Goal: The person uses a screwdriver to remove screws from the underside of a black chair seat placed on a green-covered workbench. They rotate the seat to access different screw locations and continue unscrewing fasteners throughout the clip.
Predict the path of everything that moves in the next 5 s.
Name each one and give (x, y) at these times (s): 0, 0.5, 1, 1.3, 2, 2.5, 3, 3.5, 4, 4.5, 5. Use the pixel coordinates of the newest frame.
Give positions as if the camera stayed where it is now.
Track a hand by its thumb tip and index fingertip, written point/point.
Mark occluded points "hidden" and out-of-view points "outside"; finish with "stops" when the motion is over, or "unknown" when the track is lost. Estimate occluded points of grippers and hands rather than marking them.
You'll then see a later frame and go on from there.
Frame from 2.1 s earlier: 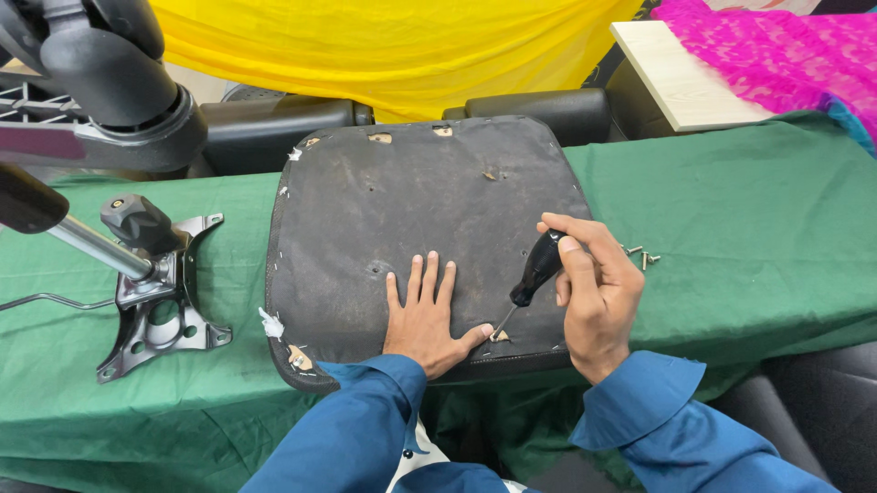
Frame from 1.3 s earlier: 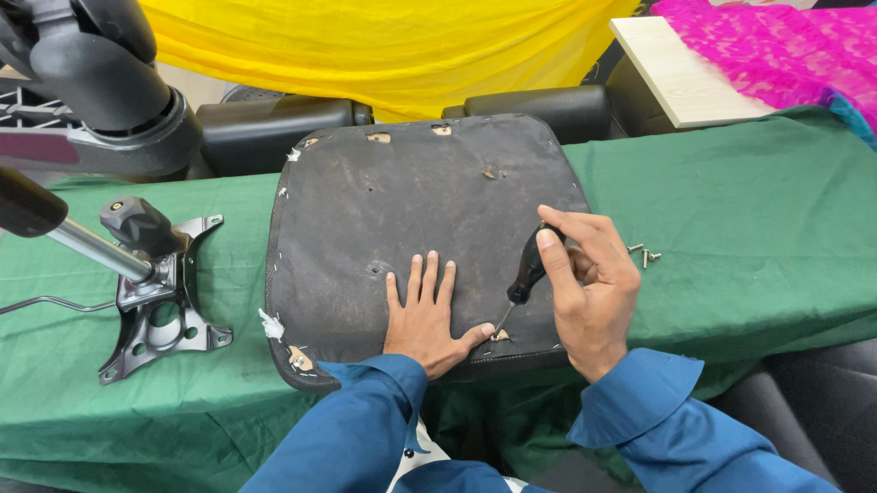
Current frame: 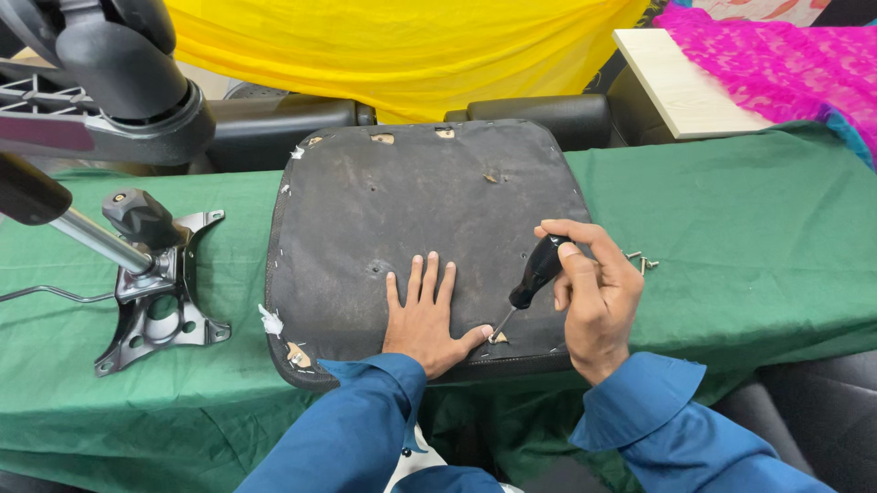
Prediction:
right hand: (566, 247)/(550, 231) (563, 242)/(553, 224) (548, 237)/(544, 220) (547, 238)/(544, 224) (544, 238)/(548, 221) (550, 239)/(554, 225) (556, 244)/(556, 224) stops

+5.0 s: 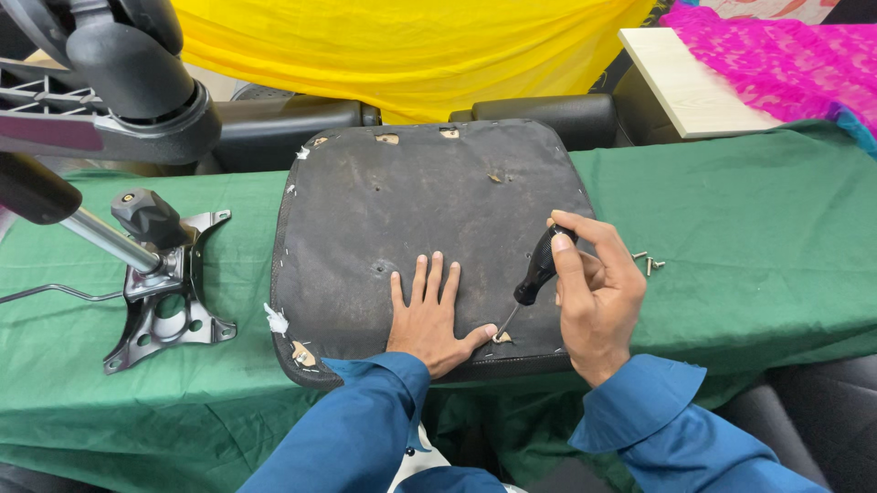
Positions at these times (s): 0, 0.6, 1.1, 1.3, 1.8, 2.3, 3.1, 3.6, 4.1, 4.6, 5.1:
right hand: (558, 242)/(557, 221) (556, 241)/(549, 223) (556, 237)/(549, 221) (543, 238)/(550, 219) stops

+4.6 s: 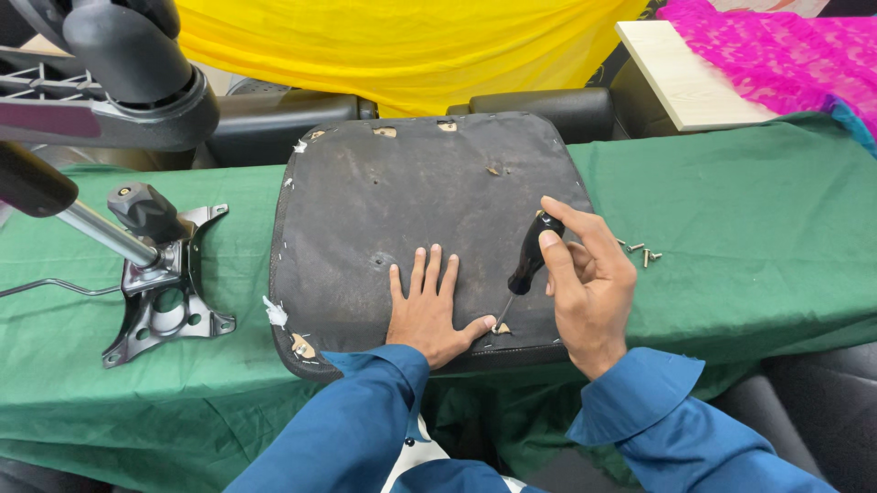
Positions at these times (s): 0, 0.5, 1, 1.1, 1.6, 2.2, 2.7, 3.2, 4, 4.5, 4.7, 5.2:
left hand: (493, 322)/(449, 255) (480, 315)/(456, 264) (487, 343)/(493, 300) (493, 345)/(495, 300) (502, 349)/(497, 326) stops

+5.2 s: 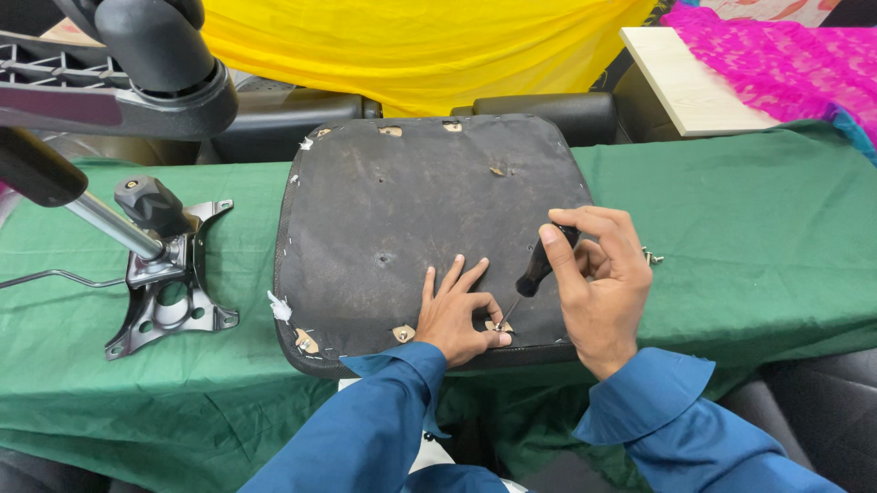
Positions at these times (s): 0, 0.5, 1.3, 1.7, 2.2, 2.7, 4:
right hand: (548, 235)/(560, 215) (553, 233)/(561, 220) (562, 231)/(566, 210) (555, 228)/(561, 216) (569, 235)/(563, 220) (575, 235)/(567, 215) (578, 229)/(561, 218)

